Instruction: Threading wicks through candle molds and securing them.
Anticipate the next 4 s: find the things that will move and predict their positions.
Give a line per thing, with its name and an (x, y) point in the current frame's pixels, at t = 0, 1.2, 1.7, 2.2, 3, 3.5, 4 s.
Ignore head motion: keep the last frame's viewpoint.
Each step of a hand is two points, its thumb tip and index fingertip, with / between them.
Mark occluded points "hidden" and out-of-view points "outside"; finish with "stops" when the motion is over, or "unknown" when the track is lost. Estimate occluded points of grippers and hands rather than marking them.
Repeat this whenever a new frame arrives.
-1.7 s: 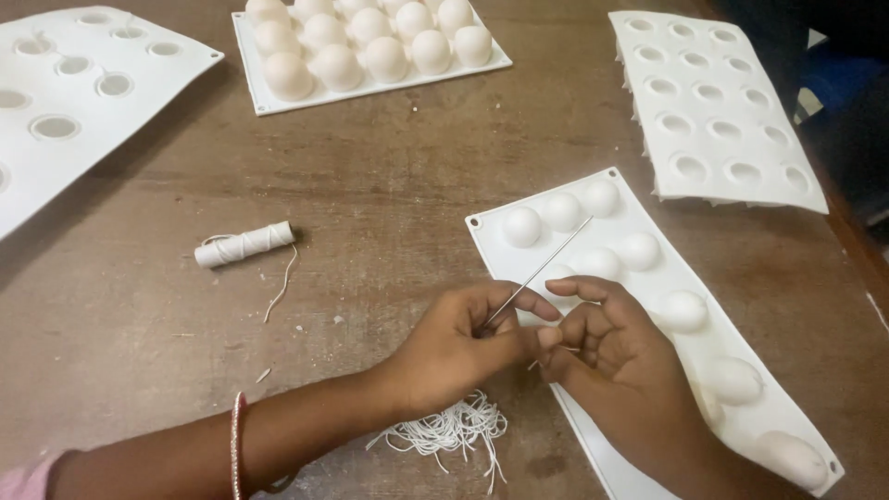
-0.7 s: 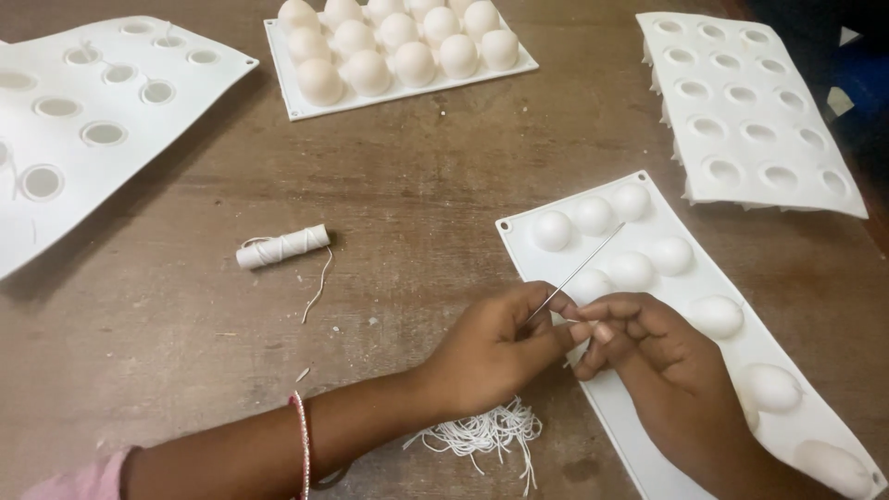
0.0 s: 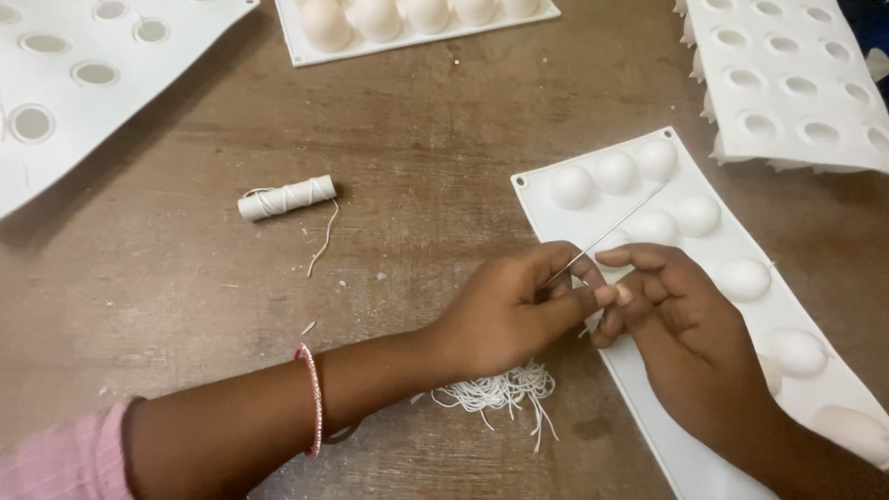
long metal needle: (586, 251) (582, 242) (601, 239) (607, 259) stops
short white wick piece: (590, 312) (615, 282) (688, 267) (663, 260) (663, 247) (681, 254) (670, 257)
left hand: (605, 298)/(594, 300) (593, 283)/(569, 303) (585, 257)/(589, 295) (592, 275)/(604, 294) stops
right hand: (623, 301)/(605, 265) (606, 300)/(586, 287) (675, 260)/(667, 248) (668, 263)/(662, 253) (675, 248)/(671, 239) (696, 225)/(680, 221) (675, 237)/(650, 223)

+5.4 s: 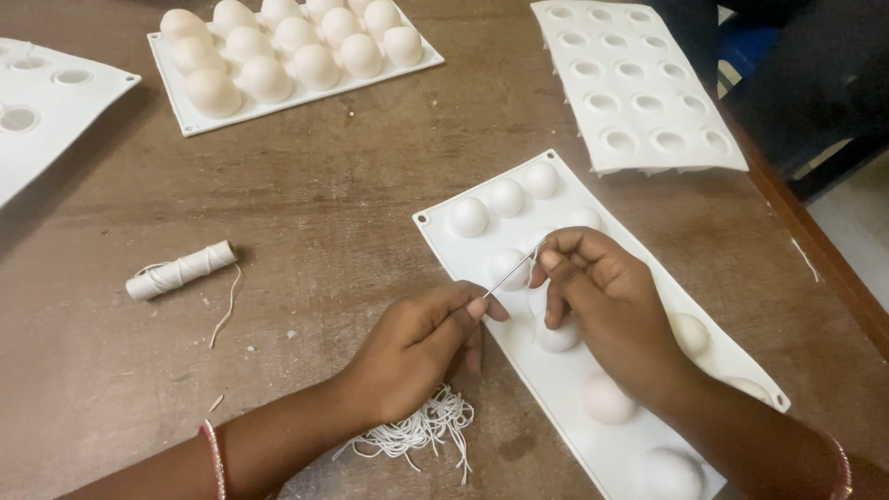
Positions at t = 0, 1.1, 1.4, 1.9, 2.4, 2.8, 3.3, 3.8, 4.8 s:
long metal needle: (495, 287) (489, 285) (487, 283) (488, 282) (486, 274) (477, 267) (494, 293) (610, 219) (656, 195)
short white wick piece: (532, 269) (546, 247) (540, 249) (538, 246) (521, 247) (502, 244) (545, 239) (679, 153) (746, 135)
left hand: (479, 303)/(500, 322) (476, 298)/(495, 319) (473, 296)/(495, 317) (475, 296)/(495, 317) (470, 291)/(491, 311) (460, 292)/(476, 263) (465, 330)/(493, 263) (489, 324)/(489, 265) (502, 403)/(505, 342)
right hand: (548, 263)/(535, 260) (565, 259)/(555, 258) (567, 268)/(554, 269) (574, 268)/(559, 271) (559, 297)/(550, 306) (508, 335)/(493, 329) (504, 313)/(492, 313) (624, 206)/(606, 219) (666, 181)/(658, 196)

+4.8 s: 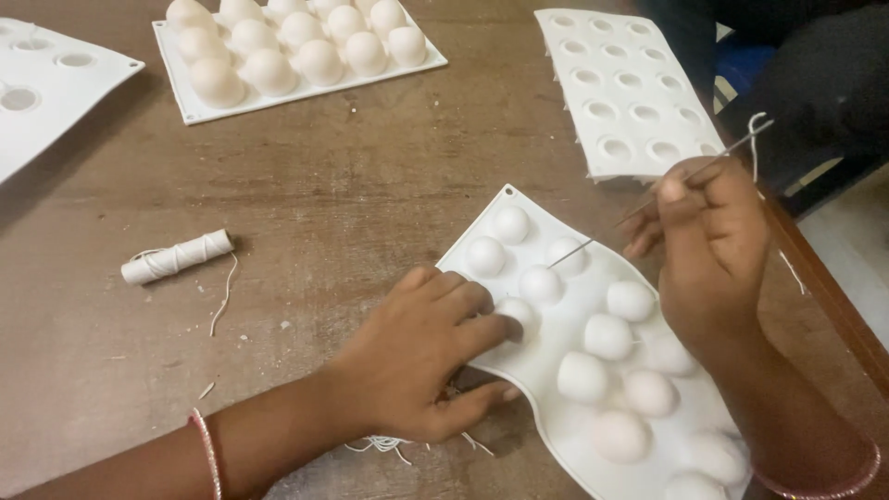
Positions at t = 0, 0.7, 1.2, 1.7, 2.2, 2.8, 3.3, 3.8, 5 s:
long metal needle: (661, 194) (690, 197) (573, 257) (572, 270) (495, 262) (682, 199) (727, 206) (804, 186) (674, 202)
short white wick piece: (753, 136) (670, 164) (621, 180) (562, 172) (523, 258) (707, 164) (828, 126) outside (759, 143)
white silicone sphere mold: (604, 340) (496, 252) (480, 223) (482, 225) (484, 226) (574, 265) (548, 258) (550, 245) (535, 251)
left hand: (503, 397)/(508, 337) (367, 213)/(386, 194) (345, 206)/(348, 182) (347, 206)/(350, 181) (354, 205)/(353, 181) (469, 338)/(470, 301) (431, 325)/(432, 291) (577, 320)/(559, 300) (546, 314)/(541, 294)
right hand: (672, 181)/(663, 195) (734, 181)/(718, 193) (585, 227)/(568, 251) (569, 243)/(552, 258) (509, 309)/(505, 264) (669, 197)/(641, 224) (747, 152)/(670, 198) (833, 126)/(760, 184) (646, 216)/(629, 231)

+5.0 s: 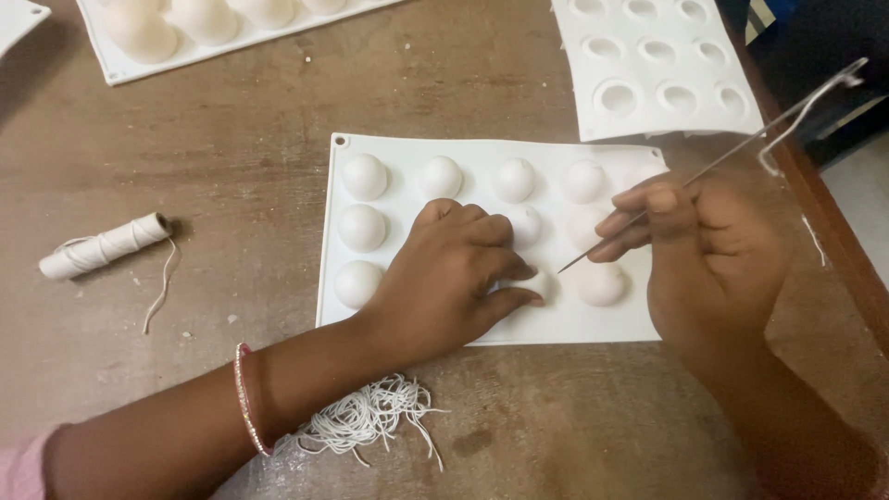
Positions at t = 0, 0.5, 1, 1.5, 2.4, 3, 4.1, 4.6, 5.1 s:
long metal needle: (690, 179) (647, 205) (647, 207) (635, 224) (579, 206) (575, 200) (477, 158) (415, 159) (454, 162)
short white wick piece: (813, 104) (763, 146) (766, 149) (738, 177) (619, 167) (588, 129) (436, 53) (314, 113) (368, 94)
white silicone sphere mold: (520, 233) (516, 235) (517, 233) (518, 231) (518, 236) (519, 233) (510, 201) (503, 189) (521, 189)
left hand: (529, 305)/(526, 281) (529, 304)/(524, 286) (530, 304)/(524, 283) (528, 303)/(524, 282) (543, 309)/(530, 274) (546, 304)/(533, 269) (526, 225)/(502, 213) (485, 185)/(492, 188) (517, 203)/(507, 191)
right hand: (654, 196)/(632, 213) (614, 220)/(591, 230) (613, 221)/(592, 226) (589, 240)/(585, 250) (554, 246)/(552, 253) (559, 233)/(546, 251) (543, 341)/(560, 326) (509, 319)/(529, 298) (560, 253)/(561, 246)

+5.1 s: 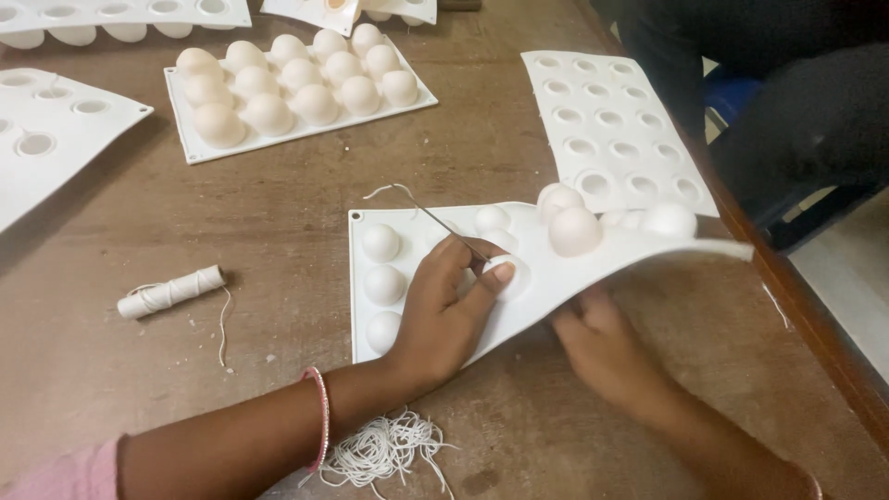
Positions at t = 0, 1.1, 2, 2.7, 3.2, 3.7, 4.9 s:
long metal needle: (458, 236) (465, 260) (574, 366) (570, 371) (568, 375) (575, 379) hidden
short white wick piece: (393, 186) (437, 232) (487, 274) (490, 276) (504, 282) (504, 280) (495, 274)
white silicone sphere mold: (511, 257) (508, 271) (515, 275) stops
left hand: (508, 267)/(500, 258) (539, 309)/(523, 292) (536, 301)/(519, 289) (540, 313)/(526, 299) (546, 323)/(507, 317) (544, 322)/(511, 314) (532, 310)/(505, 301)
right hand: (547, 310)/(548, 306) (549, 327)/(554, 315) (594, 401)/(605, 397) (563, 382)/(579, 381) (561, 388)/(584, 390) (570, 396)/(595, 399) (555, 358)/(558, 385)

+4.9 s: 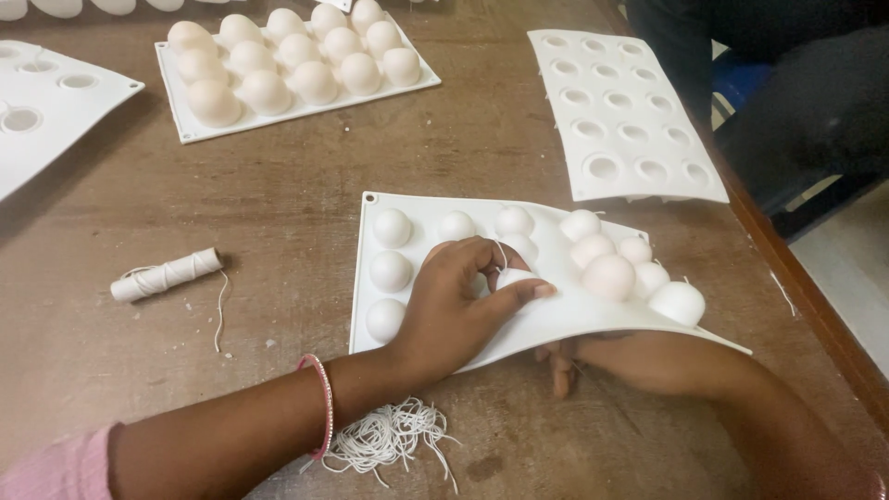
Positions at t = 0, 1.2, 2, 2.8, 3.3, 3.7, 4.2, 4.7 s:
long metal needle: hidden (552, 360) hidden hidden hidden hidden hidden (548, 320)
short white wick piece: (501, 256) (496, 264) hidden hidden (522, 367) hidden hidden hidden
white silicone sphere mold: (525, 261) (526, 261) (524, 263) (525, 262) (521, 262) (534, 273) (527, 285) (527, 285)
left hand: (543, 291)/(514, 282) (543, 284)/(519, 272) (553, 302)/(531, 277) (557, 311)/(534, 283) (553, 312)/(527, 286) (556, 305)/(532, 281) (550, 292)/(533, 285) (513, 276)/(527, 270)
right hand: (564, 341)/(566, 368) (557, 364)/(572, 389) (535, 328)/(533, 333) (538, 342)/(536, 354) (543, 349)/(541, 368) (588, 405)/(596, 393) outside/(566, 499) (554, 332)/(551, 330)

